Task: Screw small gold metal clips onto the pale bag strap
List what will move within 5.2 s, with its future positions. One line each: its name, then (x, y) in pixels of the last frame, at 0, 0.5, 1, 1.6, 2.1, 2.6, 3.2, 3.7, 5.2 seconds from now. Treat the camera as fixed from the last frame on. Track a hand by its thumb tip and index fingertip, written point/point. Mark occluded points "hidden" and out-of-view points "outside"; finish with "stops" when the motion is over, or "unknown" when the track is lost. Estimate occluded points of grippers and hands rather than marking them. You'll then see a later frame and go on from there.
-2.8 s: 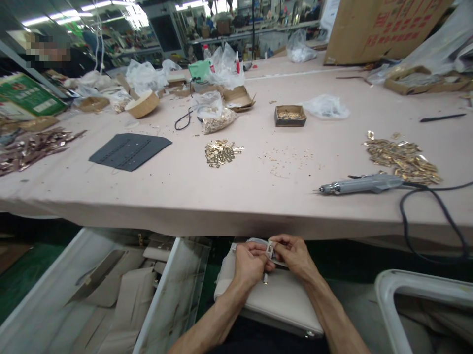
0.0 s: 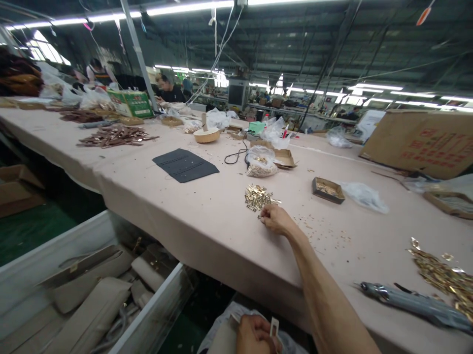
pale handbag with strap: (248, 344) outside outside outside outside outside outside outside outside
small gold metal clip: (261, 217) (261, 217) (269, 230) (288, 328) (282, 330) stops
left hand: (275, 344)/(266, 327) (279, 343)/(270, 330) (281, 344)/(278, 336) (286, 334)/(290, 334) (283, 341)/(291, 338) (287, 343)/(293, 342) (289, 338)/(290, 336) (288, 341)/(291, 336) (293, 334)/(286, 343)
right hand: (265, 221)/(262, 219) (269, 224)/(264, 222) (272, 233)/(265, 226) (292, 319)/(289, 319) (288, 322)/(284, 323) (287, 324)/(283, 325) (289, 330)/(285, 326) (288, 331)/(284, 327) (351, 320)/(350, 313)

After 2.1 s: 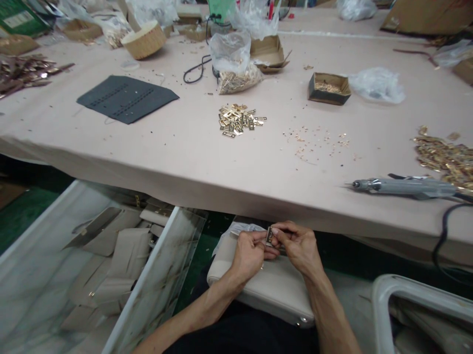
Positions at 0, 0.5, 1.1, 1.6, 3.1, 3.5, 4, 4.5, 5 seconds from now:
pale handbag with strap: (266, 280) (266, 283) (267, 284) (267, 285) (264, 258) (266, 262) (264, 261) (266, 256) (267, 254)
gray corded electric screwdriver: (406, 187) (406, 187) (406, 187) (406, 187) (406, 187) (407, 185) (427, 177) (405, 154) (391, 154)
left hand: (271, 241)/(278, 237) (274, 242)/(279, 240) (275, 239)/(277, 236) (275, 241)/(278, 237) (278, 237)/(273, 242) (278, 238)/(273, 244) (274, 236)/(271, 245) (275, 236)/(271, 242) (274, 233)/(272, 240)
right hand: (274, 230)/(272, 230) (273, 231)/(271, 231) (275, 234)/(272, 232) (274, 235)/(271, 233) (336, 218)/(335, 211) (392, 169)/(447, 184) (421, 168)/(428, 171) (408, 131)/(411, 137) (387, 134)/(394, 138)

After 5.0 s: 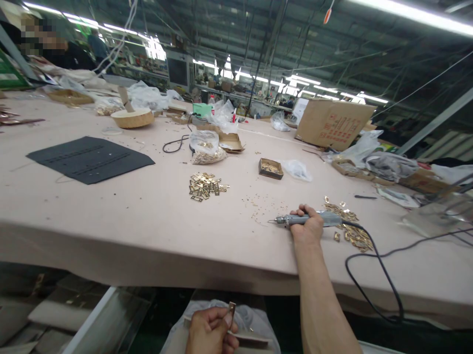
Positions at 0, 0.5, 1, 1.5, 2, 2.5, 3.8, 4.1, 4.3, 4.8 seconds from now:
pale handbag with strap: (229, 345) (228, 348) (227, 348) (228, 349) (227, 349) (227, 350) (227, 351) (227, 351) (227, 352) outside
gray corded electric screwdriver: (310, 219) (310, 220) (311, 221) (311, 221) (311, 222) (310, 220) (311, 222) (312, 221) (312, 222) (326, 257)
right hand: (304, 206)/(309, 209) (304, 207)/(309, 209) (305, 208)/(310, 210) (305, 208)/(310, 211) (305, 209)/(310, 211) (303, 207)/(308, 209) (305, 207)/(310, 211) (306, 208)/(311, 212) (306, 208)/(312, 213) (316, 247)/(323, 252)

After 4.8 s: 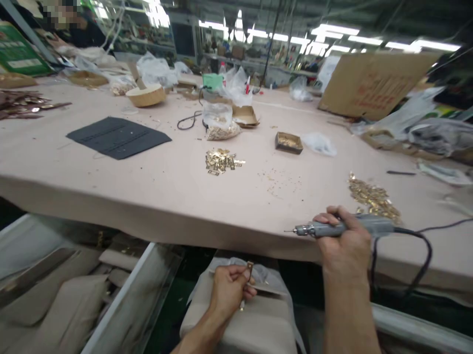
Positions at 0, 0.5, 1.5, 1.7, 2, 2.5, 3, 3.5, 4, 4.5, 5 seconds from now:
pale handbag with strap: (242, 320) (247, 331) (248, 336) (248, 336) (248, 339) (249, 340) (249, 341) (248, 340) (248, 341) (242, 322) (249, 297)
small gold metal clip: (249, 268) (253, 278) (252, 281) (253, 281) (253, 282) (250, 281) (251, 282) (251, 281) (251, 281) (249, 280) (250, 270)
gray corded electric screwdriver: (346, 227) (311, 269) (309, 269) (310, 269) (313, 271) (320, 277) (316, 277) (311, 286) (304, 286) (373, 266) (332, 191)
left hand: (255, 269)/(253, 279) (257, 280)/(256, 284) (256, 276)/(257, 287) (257, 277)/(258, 289) (256, 275)/(257, 288) (254, 277)/(255, 289) (254, 277)/(256, 288) (253, 279)/(256, 291) (253, 281)/(256, 292) (253, 278)/(256, 286) (256, 273)/(254, 277)
right hand: (336, 217)/(343, 223) (300, 247)/(304, 254) (297, 248)/(302, 254) (297, 248)/(304, 255) (301, 248)/(306, 255) (305, 253)/(311, 260) (297, 253)/(301, 260) (284, 258)/(284, 265) (271, 261)/(272, 274) (338, 243)/(338, 247) (327, 178)/(333, 181)

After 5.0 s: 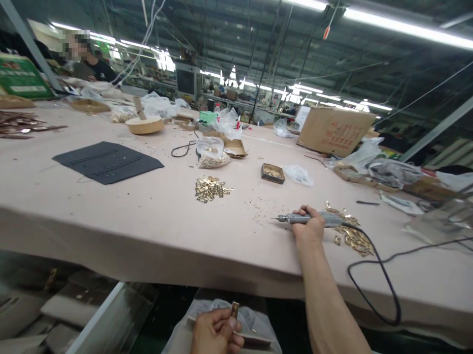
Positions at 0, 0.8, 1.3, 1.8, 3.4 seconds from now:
pale handbag with strap: (233, 345) (229, 343) (230, 344) (230, 345) outside
gray corded electric screwdriver: (310, 219) (301, 219) (301, 219) (302, 219) (273, 335)
left hand: (241, 313)/(239, 318) (240, 308)/(238, 314) (240, 310)/(238, 314) (239, 309)/(237, 313) (238, 324)/(244, 322)
right hand: (306, 207)/(311, 209) (296, 208)/(301, 210) (295, 207)/(300, 210) (296, 207)/(301, 210) (240, 326)/(244, 332)

